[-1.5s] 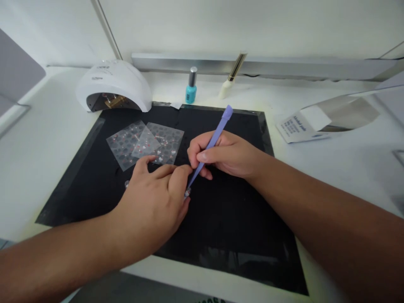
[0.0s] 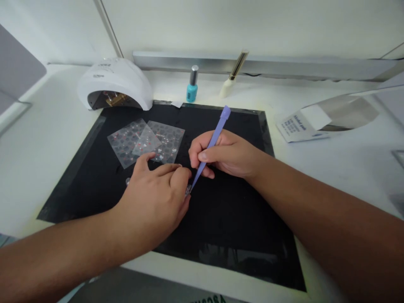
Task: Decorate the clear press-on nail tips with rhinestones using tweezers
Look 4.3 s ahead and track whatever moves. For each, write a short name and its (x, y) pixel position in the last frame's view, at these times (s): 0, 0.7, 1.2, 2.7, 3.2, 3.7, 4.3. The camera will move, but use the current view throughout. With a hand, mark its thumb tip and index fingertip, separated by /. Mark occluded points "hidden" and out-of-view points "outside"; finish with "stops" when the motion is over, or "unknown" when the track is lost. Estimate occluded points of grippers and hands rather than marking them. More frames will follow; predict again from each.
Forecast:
purple tweezers: (211, 146) (211, 148) (210, 148) (228, 170) (228, 193) hidden hidden
small white and red nail sticker: (189, 190) (190, 194) (192, 195) (153, 199) (152, 214) (150, 231) (138, 240)
left hand: (223, 188)/(222, 188) (220, 190)/(223, 186) (221, 190)/(221, 189) (191, 204)/(184, 219) (194, 203)/(195, 221) (191, 216)/(176, 229) (197, 222)/(173, 219)
right hand: (232, 162)/(230, 168) (234, 165)/(232, 169) (234, 165)/(232, 171) (264, 161)/(255, 175) (273, 187)/(254, 199) unknown

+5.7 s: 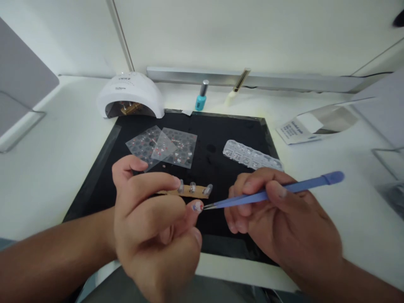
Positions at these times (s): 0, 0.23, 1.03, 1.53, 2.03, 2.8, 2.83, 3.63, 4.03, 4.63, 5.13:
purple tweezers: (273, 194) (269, 193) (269, 187) (260, 186) (258, 185) (261, 179) (260, 177) (209, 146) stops
small white and red nail sticker: (198, 206) (198, 205) (200, 204) (193, 202) (194, 200) (201, 194) (201, 193) (187, 187) (190, 185) stops
right hand: (303, 179)/(287, 192) (300, 180)/(288, 193) (291, 176)/(285, 183) (289, 173)/(282, 188) (279, 174)/(275, 183) (284, 171)/(281, 176) (283, 170)/(282, 175) (227, 150)/(228, 154) (222, 152)/(222, 153) stops

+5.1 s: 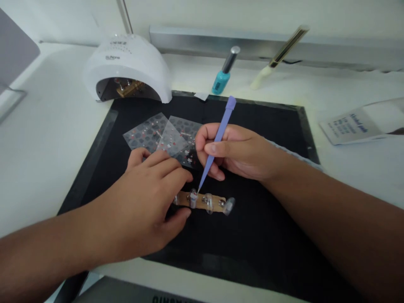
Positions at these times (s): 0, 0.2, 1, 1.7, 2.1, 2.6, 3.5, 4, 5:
purple tweezers: (216, 143) (217, 143) (217, 145) (218, 145) (217, 145) (217, 144) (242, 131) (239, 130) (224, 130)
small white and red nail sticker: (193, 197) (194, 198) (194, 200) hidden hidden hidden hidden hidden (176, 198)
left hand: (221, 204)/(226, 193) (220, 200)/(226, 188) (222, 207)/(229, 188) (225, 220)/(228, 212) (226, 219)/(229, 210) (226, 216)/(221, 214) (225, 205)/(228, 213) (220, 198)/(234, 208) (186, 133)/(188, 107)
right hand: (235, 152)/(238, 152) (235, 151)/(238, 151) (233, 158)/(236, 156) (233, 159)/(236, 156) (233, 158)/(236, 156) (232, 160)/(235, 156) (270, 123)/(274, 128) (265, 127)/(269, 129) (267, 126)/(270, 137)

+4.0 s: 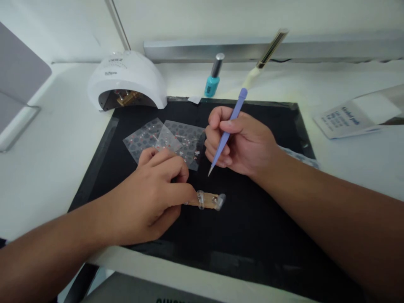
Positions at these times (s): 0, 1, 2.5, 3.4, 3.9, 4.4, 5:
purple tweezers: (227, 131) (214, 133) (250, 161) (231, 150) (228, 148) hidden hidden
clear nail sticker sheet: (179, 145) (179, 145) (172, 143) (178, 136) (178, 140) (173, 154) (204, 168)
left hand: (213, 195)/(227, 204) (184, 137)/(185, 114) (194, 141)/(197, 116) (227, 157)/(233, 143) (226, 154)/(230, 153) unknown
right hand: (250, 127)/(253, 129) (251, 127)/(255, 136) (314, 159)/(287, 164) (293, 142)/(272, 152) (302, 144)/(276, 151) unknown

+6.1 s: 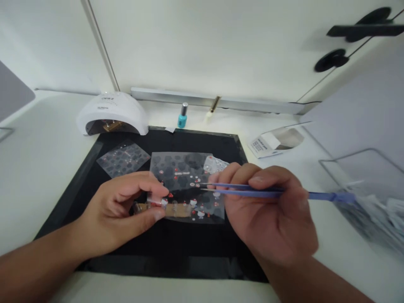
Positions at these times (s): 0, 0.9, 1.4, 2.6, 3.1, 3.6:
purple tweezers: (278, 193) (273, 191) (267, 188) (253, 200) (257, 216) (253, 218)
clear nail sticker sheet: (186, 186) (184, 183) (172, 170) (179, 177) stops
left hand: (199, 209)/(206, 197) (200, 208)/(206, 184) (192, 196)/(195, 175) (199, 201)/(208, 184) (200, 198)/(209, 184) (197, 196)/(210, 189)
right hand: (335, 183)/(292, 191) (334, 179)/(292, 187) (325, 179)/(285, 189) (286, 196)/(251, 198) (276, 215)/(246, 205) (268, 221)/(241, 209)

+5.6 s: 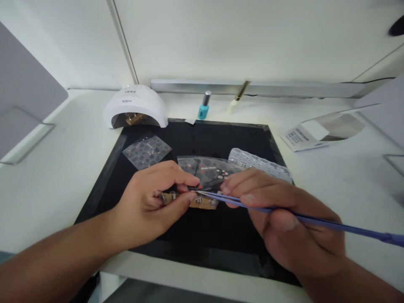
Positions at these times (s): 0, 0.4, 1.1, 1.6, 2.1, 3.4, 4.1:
purple tweezers: (294, 216) (294, 213) (293, 205) (287, 189) (284, 178) (288, 172) (280, 171)
clear nail sticker sheet: (206, 175) (206, 173) (206, 169) (204, 169) (199, 163) (194, 157) (185, 163)
small white and red nail sticker: hidden hidden (194, 192) (197, 187) (201, 180) (209, 173) (205, 175)
left hand: (227, 191)/(236, 186) (226, 193)/(235, 184) (227, 196)/(236, 181) (228, 195)/(235, 176) (224, 193)/(232, 164) (218, 183)/(223, 159) (212, 166)/(216, 165)
right hand: (308, 218)/(278, 205) (301, 207)/(277, 202) (296, 197)/(274, 195) (306, 182)/(283, 185) (311, 170)/(291, 175) (326, 159)/(302, 167) (314, 159)/(290, 167)

